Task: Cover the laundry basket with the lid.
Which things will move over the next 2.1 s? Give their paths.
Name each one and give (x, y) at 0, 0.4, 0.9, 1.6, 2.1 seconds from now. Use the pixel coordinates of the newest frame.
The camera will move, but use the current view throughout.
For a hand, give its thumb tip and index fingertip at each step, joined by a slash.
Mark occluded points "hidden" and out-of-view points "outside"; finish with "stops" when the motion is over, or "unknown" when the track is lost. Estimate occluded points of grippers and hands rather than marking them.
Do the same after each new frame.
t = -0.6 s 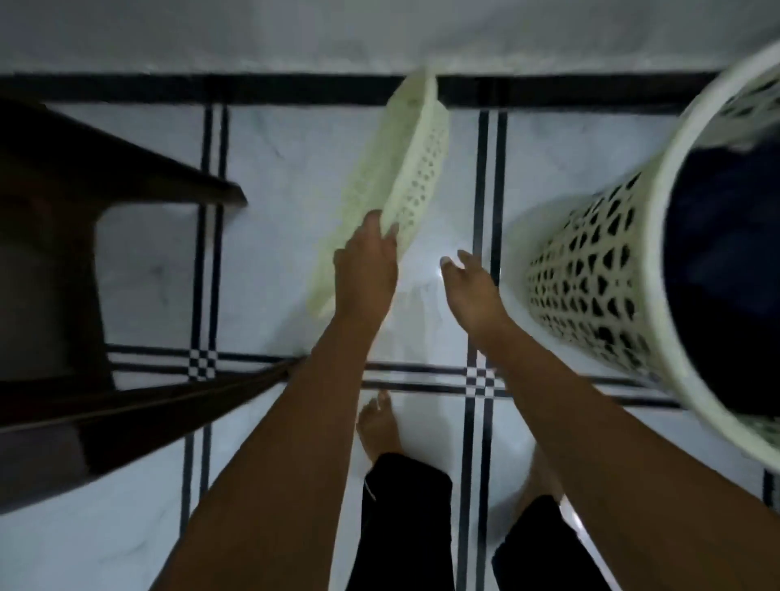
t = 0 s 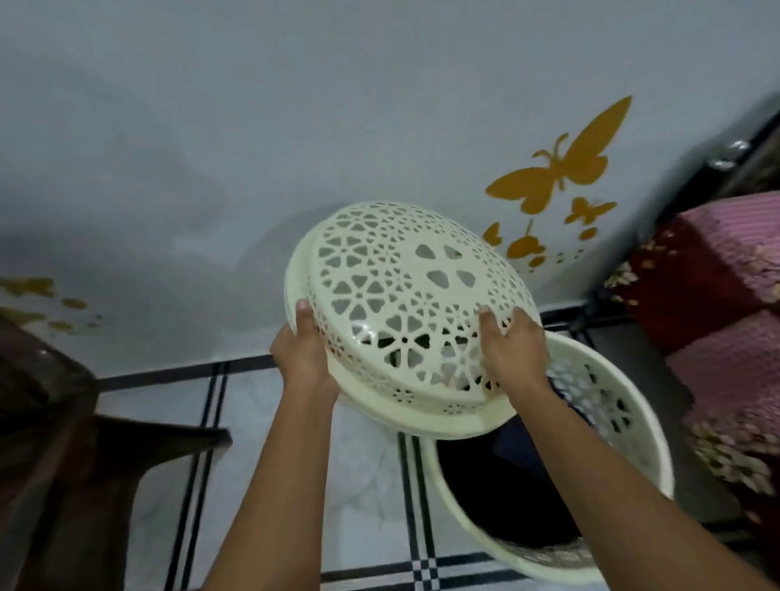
cream perforated plastic basket lid: (412, 314) (572, 404) (568, 437) (559, 438) (557, 429)
left hand: (307, 299)/(321, 310) (452, 395)/(472, 413) (458, 440)/(440, 455) (504, 433)/(454, 409) (554, 431)/(519, 385)
right hand: (487, 303)/(518, 303) (643, 395)/(709, 414) (615, 440)/(688, 434) (596, 469)/(668, 444) (573, 434)/(619, 399)

